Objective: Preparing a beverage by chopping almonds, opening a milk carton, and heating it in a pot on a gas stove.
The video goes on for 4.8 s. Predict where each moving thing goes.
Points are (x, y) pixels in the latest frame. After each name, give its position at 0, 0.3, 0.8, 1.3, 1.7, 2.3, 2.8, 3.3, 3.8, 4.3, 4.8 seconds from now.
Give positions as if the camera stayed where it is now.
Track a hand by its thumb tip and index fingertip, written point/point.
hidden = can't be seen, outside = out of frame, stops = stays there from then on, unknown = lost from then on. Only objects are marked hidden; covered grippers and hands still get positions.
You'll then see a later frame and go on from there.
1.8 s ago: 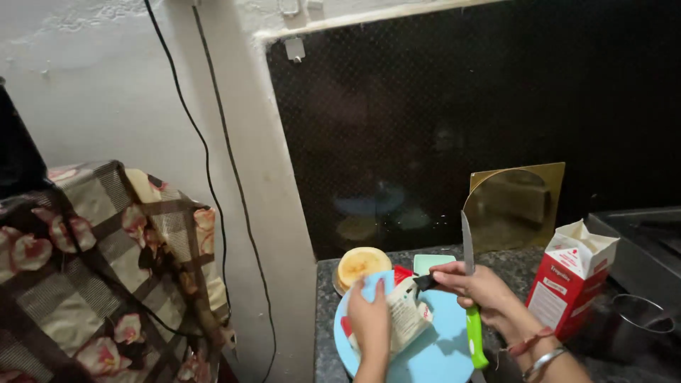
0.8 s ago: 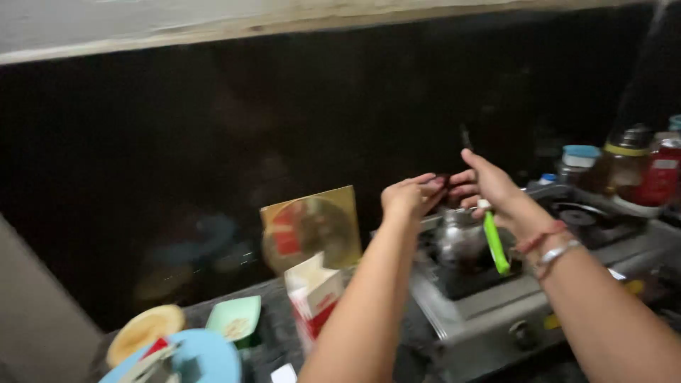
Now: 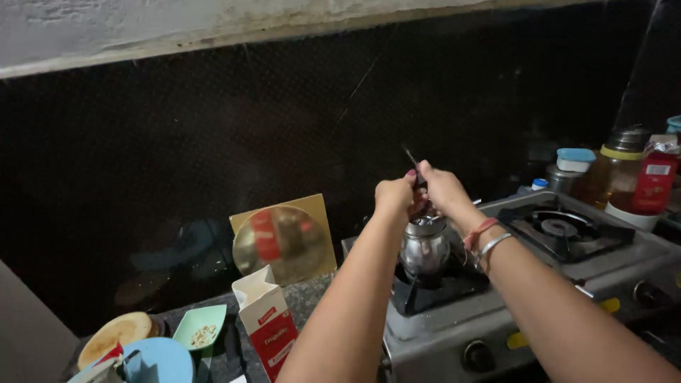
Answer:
green-handled knife: (421, 173) (421, 166) (413, 161) (409, 163) (414, 160) (440, 214) (437, 214) (435, 201) (405, 175) (401, 174) (434, 209)
dark chocolate piece: (419, 187) (422, 184) (415, 182) (418, 185) (421, 182) (412, 202) (411, 205) (411, 191) stops
left hand: (413, 171)/(419, 181) (415, 172)/(421, 173) (407, 164)/(413, 168) (413, 165)/(419, 178) (414, 167)/(416, 177) (404, 191)/(405, 197) (400, 194)/(399, 205) (400, 178)/(405, 190) (404, 180)/(412, 184) (403, 180)/(410, 188) (400, 183)/(406, 192)
right hand: (422, 164)/(410, 185) (423, 158)/(415, 175) (419, 153)/(407, 169) (418, 160)/(402, 171) (424, 158)/(407, 166) (424, 196)/(417, 208) (416, 184)/(415, 206) (422, 179)/(412, 186) (413, 175)/(408, 197) (410, 175)/(401, 192) (416, 184)/(403, 193)

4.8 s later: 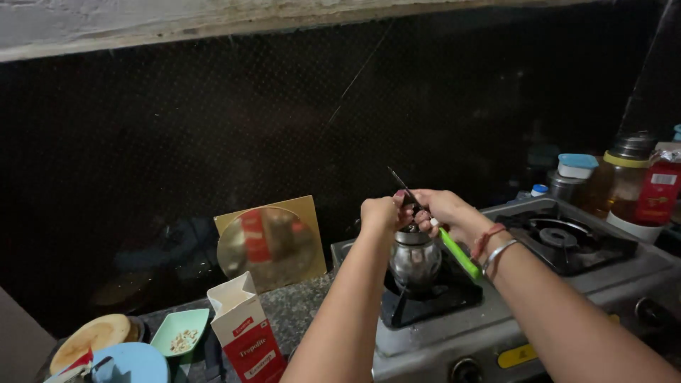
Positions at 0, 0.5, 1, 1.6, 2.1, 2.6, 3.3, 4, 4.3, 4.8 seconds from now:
green-handled knife: (433, 222) (407, 181) (403, 176) (433, 227) (434, 225) (406, 180) (402, 184) (434, 230) (438, 228) (434, 212)
left hand: (399, 193)/(404, 202) (406, 190)/(413, 197) (407, 187)/(413, 197) (403, 203)/(407, 208) (401, 194)/(407, 197) (404, 194)/(412, 196) (406, 200)/(412, 204) (399, 215)/(403, 210) (394, 215)/(398, 214) (395, 218)/(394, 216)
right hand: (415, 195)/(401, 204) (411, 181)/(401, 202) (413, 179)/(404, 201) (419, 195)/(413, 214) (418, 191)/(408, 185) (411, 180)/(405, 199) (415, 184)/(401, 184) (418, 194)/(405, 208) (421, 192)/(412, 207) (424, 233)/(425, 220)

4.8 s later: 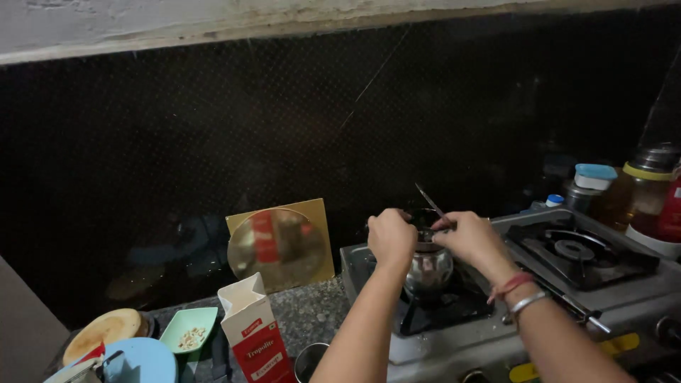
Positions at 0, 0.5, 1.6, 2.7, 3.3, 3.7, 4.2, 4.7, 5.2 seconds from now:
green-handled knife: (447, 219) (448, 220) outside (235, 361) (197, 313) (178, 324) (166, 338) (165, 328) (152, 341)
red and white chocolate packet: (82, 369) (82, 369) (82, 369) outside outside outside outside stops
small steel bowl of chocolate: (425, 227) (422, 217) outside outside outside stops
steel spoon: (475, 218) (470, 213) hidden hidden outside stops
left hand: (406, 224)/(405, 222) (403, 221)/(393, 216) outside outside/(118, 339) outside/(132, 364) outside/(121, 369) outside/(118, 372) outside/(124, 377) outside/(124, 377)
right hand: (436, 240)/(438, 227) (437, 240)/(443, 234) outside (197, 353)/(208, 345) (192, 334)/(195, 336) (171, 336)/(177, 336) (174, 352)/(175, 353) (164, 357)/(173, 354) (149, 373)/(157, 355)

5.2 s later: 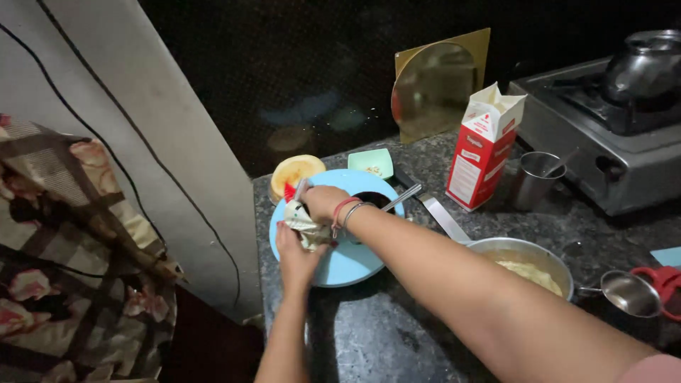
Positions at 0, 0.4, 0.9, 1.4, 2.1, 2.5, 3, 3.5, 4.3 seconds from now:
green-handled knife: (302, 191) (300, 196) (306, 194) (373, 207) (392, 226) (388, 227) (392, 231) (389, 248) (387, 253)
red and white chocolate packet: (304, 221) (305, 226) (304, 225) (306, 215) (295, 233) stops
dark chocolate piece: hidden hidden hidden (355, 202) (363, 218) (366, 217) (366, 222) (360, 228) (358, 234)
left hand: (328, 245)/(291, 218) (328, 246)/(289, 221) (321, 249)/(291, 221) (332, 242)/(282, 217) (346, 212)/(355, 213) (353, 208)/(356, 215) (355, 218)/(361, 219) (355, 219)/(361, 224) (346, 223)/(350, 224)
right hand: (309, 215)/(307, 204) (310, 213)/(307, 201) (319, 210)/(320, 207) (342, 206)/(356, 193) (354, 199)/(358, 214) (369, 199)/(367, 208) (367, 197)/(361, 212) (362, 211)/(354, 203) (368, 213)/(354, 219)

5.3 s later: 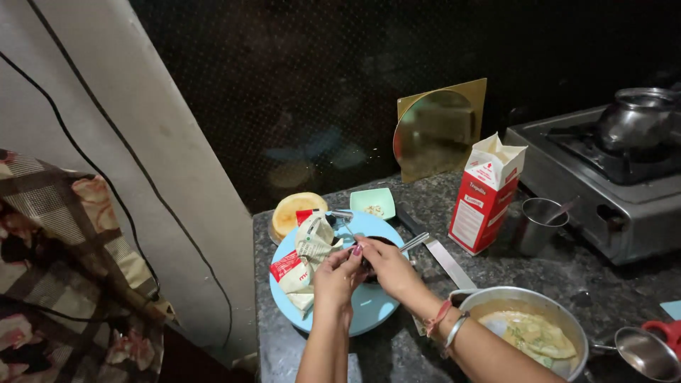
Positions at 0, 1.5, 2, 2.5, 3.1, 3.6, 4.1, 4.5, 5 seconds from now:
green-handled knife: (360, 244) (369, 238) (367, 238) (400, 284) (396, 277) (370, 234) (365, 234) (397, 276) (397, 272)
dark chocolate piece: (364, 262) hidden hidden (373, 251) (372, 254) (375, 260) (373, 262) (374, 253) (371, 252)
left hand: (356, 249)/(358, 249) (361, 256)/(364, 243) (359, 257)/(365, 247) (358, 255)/(361, 247) (361, 255)/(366, 246) (369, 252)/(373, 242) (368, 256)/(368, 245) (364, 250)/(365, 242) (361, 248)/(366, 250)
right hand: (364, 245)/(354, 240) (364, 243)/(371, 227) (364, 244)/(366, 233) (386, 242)/(375, 234) (380, 241)/(375, 257) (374, 241)/(371, 237) (370, 246)/(365, 236) (378, 244)/(367, 237) (383, 244)/(370, 243)

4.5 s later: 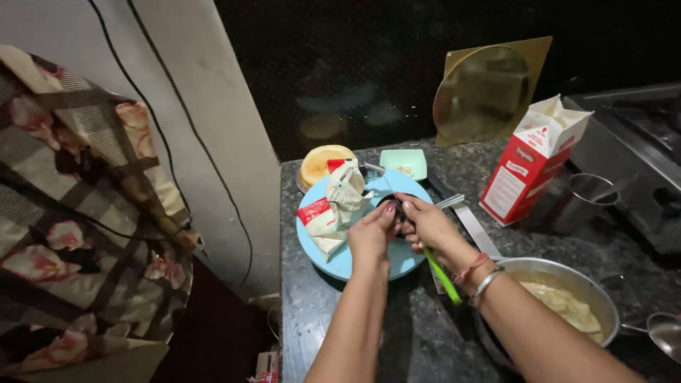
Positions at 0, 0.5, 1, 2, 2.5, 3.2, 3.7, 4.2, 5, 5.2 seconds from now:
green-handled knife: (419, 240) (421, 236) (409, 206) (400, 187) (396, 193) (394, 198) (410, 205) (405, 194) (393, 191) (392, 190)
left hand: (390, 209)/(391, 202) (387, 207)/(391, 210) (390, 209)/(396, 213) (396, 202)/(408, 206) (393, 206)/(404, 211) (402, 204)/(400, 207) stops
right hand: (405, 206)/(394, 197) (410, 206)/(397, 205) (391, 204)/(403, 175) (401, 197)/(403, 179) (400, 203)/(401, 186) (405, 214)/(398, 188) (401, 225)/(409, 185) (400, 205)/(408, 176) (397, 208)/(397, 188) (397, 206)/(396, 187)

